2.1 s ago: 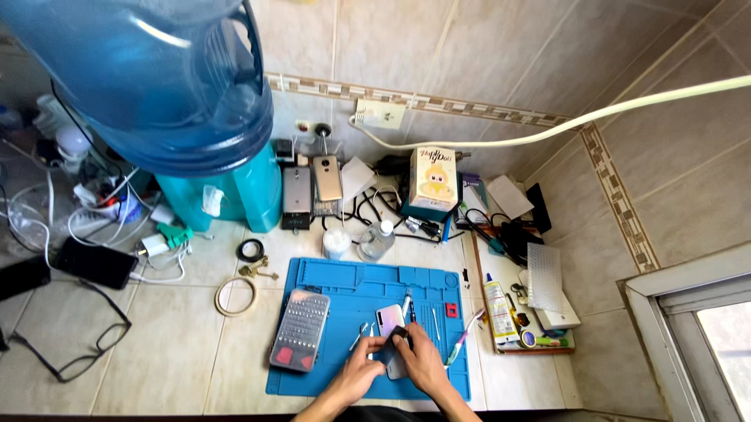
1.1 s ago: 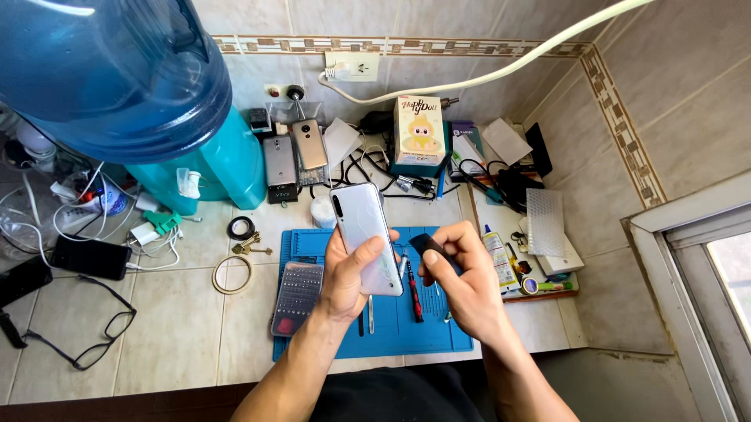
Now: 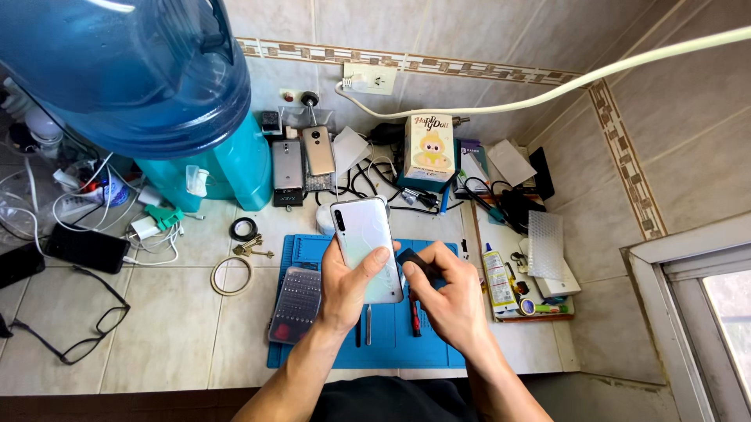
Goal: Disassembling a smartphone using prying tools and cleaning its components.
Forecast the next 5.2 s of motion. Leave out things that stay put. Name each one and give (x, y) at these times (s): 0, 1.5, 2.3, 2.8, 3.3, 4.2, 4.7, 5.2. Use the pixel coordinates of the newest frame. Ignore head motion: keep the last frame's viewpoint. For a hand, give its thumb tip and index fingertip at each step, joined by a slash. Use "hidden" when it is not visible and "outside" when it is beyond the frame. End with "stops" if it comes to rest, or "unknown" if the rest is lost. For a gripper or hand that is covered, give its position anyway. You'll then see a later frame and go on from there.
white iridescent smartphone: (368, 250) (367, 254) (382, 256) (384, 260) (386, 266) (389, 280) (388, 283) (384, 285)
dark plastic prying card: (413, 260) (409, 281) (414, 288) (414, 290) (418, 290) (426, 275) (422, 276) (418, 278)
left hand: (384, 253)/(375, 222) (381, 250)/(373, 240) (402, 252)/(397, 243) (404, 255)/(397, 248) (403, 260)/(396, 252) (406, 282)/(399, 271) (403, 287)/(393, 282) (398, 290)/(388, 284)
right hand: (407, 264)/(417, 280) (402, 277)/(404, 293) (396, 288)/(408, 306) (393, 290)/(408, 307) (396, 292)/(409, 309) (415, 271)/(420, 292) stops

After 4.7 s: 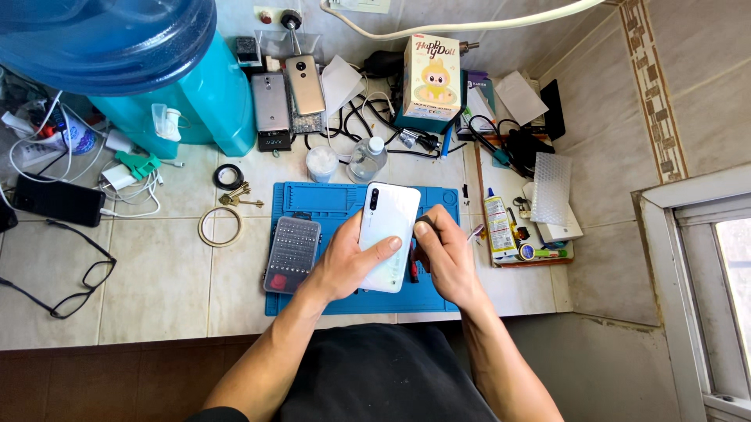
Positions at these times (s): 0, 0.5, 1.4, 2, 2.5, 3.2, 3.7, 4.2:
white iridescent smartphone: (387, 236) (383, 238) (362, 210) (351, 216) (352, 216) (350, 210) stops
dark plastic prying card: (424, 227) (419, 229) (416, 246) (413, 250) (412, 251) (402, 260) (399, 265) (395, 280)
left hand: (404, 240)/(393, 235) (398, 243)/(387, 236) (325, 189)/(365, 168) (316, 225)/(355, 187) (316, 229)/(351, 186) (319, 224)/(351, 179) (314, 221)/(347, 177) (309, 220)/(343, 178)
right hand: (423, 222)/(417, 243) (419, 222)/(415, 244) (410, 247)/(407, 270) (412, 247)/(398, 261) (411, 247)/(396, 261) (404, 250)/(392, 267) (399, 254)/(388, 272) (395, 255)/(386, 278)

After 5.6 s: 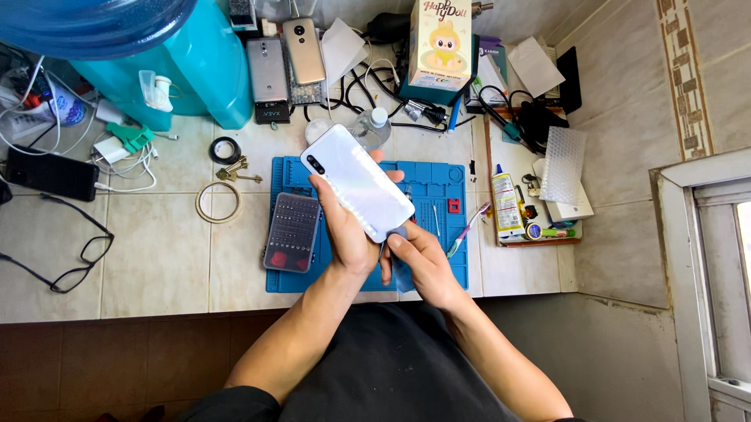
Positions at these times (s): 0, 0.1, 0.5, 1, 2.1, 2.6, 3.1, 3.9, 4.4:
white iridescent smartphone: (358, 184) (355, 184) (362, 188) (395, 189) (400, 204) (401, 200) (398, 218) (388, 234) (390, 235)
dark plastic prying card: (399, 258) (400, 258) (420, 232) (464, 207) hidden hidden (435, 208) (434, 198) (435, 194)
left hand: (317, 184)/(355, 153) (314, 185)/(354, 154) (320, 177)/(371, 157) (370, 200)/(369, 181) (390, 222)/(403, 194) (393, 218)/(399, 191) (392, 216)/(409, 206) (380, 217)/(414, 221) (378, 215)/(412, 231)
right hand: (391, 237)/(384, 259) (391, 237)/(386, 257) (415, 225)/(415, 213) (443, 195)/(440, 192) (400, 219)/(401, 217) (401, 218)/(404, 219) (416, 213)/(404, 195) (414, 205)/(410, 208) (408, 201)/(414, 202)

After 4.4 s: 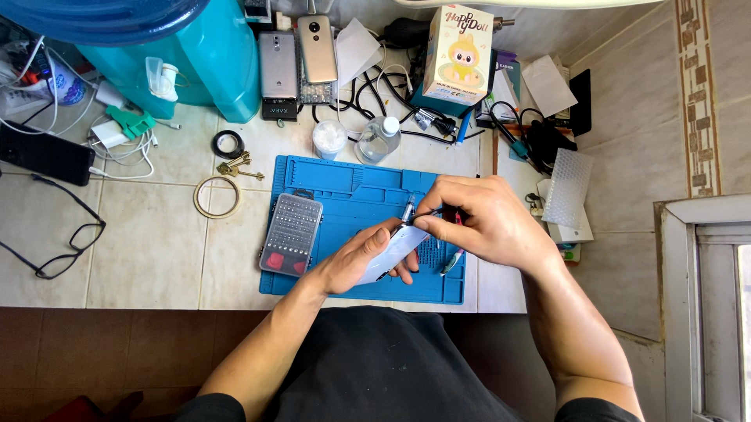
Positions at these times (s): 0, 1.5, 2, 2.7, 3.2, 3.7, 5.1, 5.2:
white iridescent smartphone: (394, 249) (383, 258) (382, 254) (379, 255) (383, 260) (384, 265) (389, 257) (389, 255)
dark plastic prying card: (446, 215) (435, 207) (430, 208) (427, 212) (430, 218) (442, 225) (433, 225) (434, 223)
left hand: (384, 228)/(417, 245) (365, 217)/(420, 252) (369, 215)/(414, 261) (363, 216)/(413, 256) (370, 221)/(421, 257) (368, 224)/(424, 252) (370, 217)/(423, 251) (369, 215)/(423, 250)
right hand: (418, 219)/(424, 220) (413, 206)/(418, 213) (407, 208)/(412, 213) (408, 210)/(416, 217) (412, 215)/(423, 222) (425, 222)/(435, 230) stops

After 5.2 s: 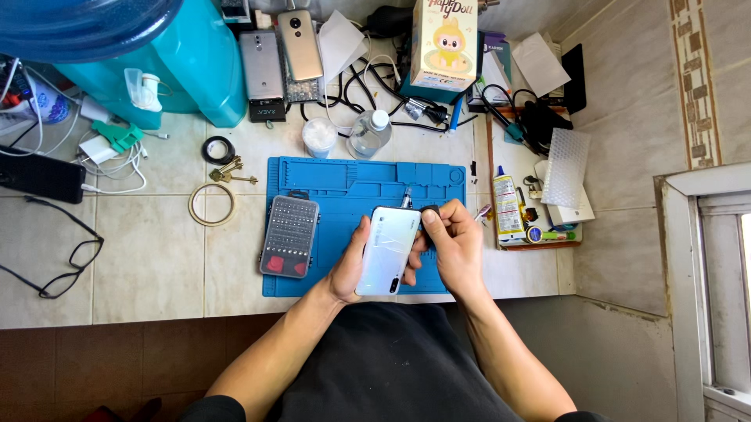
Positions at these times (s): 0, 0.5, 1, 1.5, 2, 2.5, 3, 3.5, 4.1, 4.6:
white iridescent smartphone: (387, 251) (385, 244) (383, 244) (382, 241) (373, 241) (372, 232) (379, 231) (373, 226) (371, 208) (365, 196)
dark plastic prying card: (429, 216) (424, 213) (417, 223) (407, 208) (400, 215) (403, 235) (411, 238) (406, 253) (410, 262) (402, 254)
left hand: (364, 213)/(420, 244) (359, 206)/(418, 233) (353, 208)/(412, 234) (378, 206)/(385, 229) (371, 203)/(375, 219) (371, 189)/(373, 206) (376, 190)/(384, 201) (394, 197)/(379, 194) (383, 177)/(370, 176) (317, 178)/(367, 158)
right hand: (425, 212)/(427, 226) (416, 207)/(420, 222) (419, 207)/(421, 221) (406, 195)/(405, 214) (400, 209)/(403, 230) (397, 220)/(402, 244) (404, 224)/(411, 248) (399, 236)/(405, 257) (404, 242)/(405, 267) (411, 227)/(396, 251)

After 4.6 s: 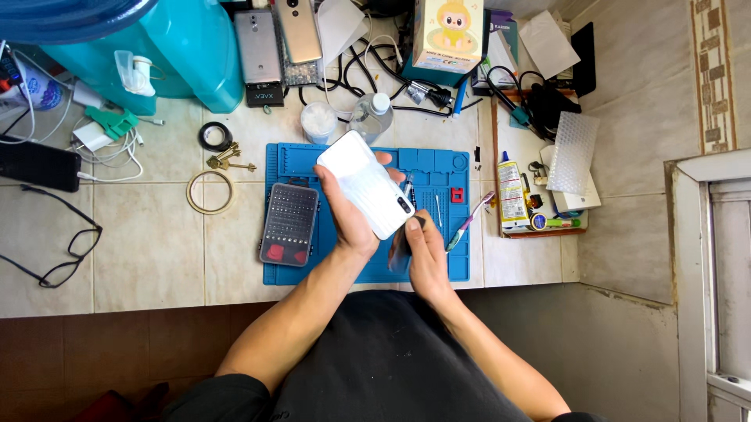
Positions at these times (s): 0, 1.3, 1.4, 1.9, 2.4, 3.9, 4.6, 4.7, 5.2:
white iridescent smartphone: (366, 185) (364, 182) (363, 182) (363, 173) (372, 185) (384, 202) (379, 216) (376, 216) (368, 207)
dark plastic prying card: (404, 244) (399, 250) (395, 252) (396, 244) (417, 224) (421, 205) (411, 208) (406, 214) (399, 246)
left hand: (316, 166)/(368, 145) (304, 176)/(358, 150) (307, 178)/(358, 151) (307, 185)/(354, 131) (324, 197)/(367, 150) (386, 222)/(385, 196) (387, 212)/(379, 202) (384, 211)/(377, 202) (372, 197)/(365, 189)
right hand: (413, 217)/(398, 241) (413, 219)/(397, 242) (411, 219)/(396, 245) (413, 212)/(393, 236) (430, 188)/(415, 205) (432, 179)/(421, 200) (417, 185)/(411, 200) (413, 185)/(407, 201) (388, 225)/(392, 236)

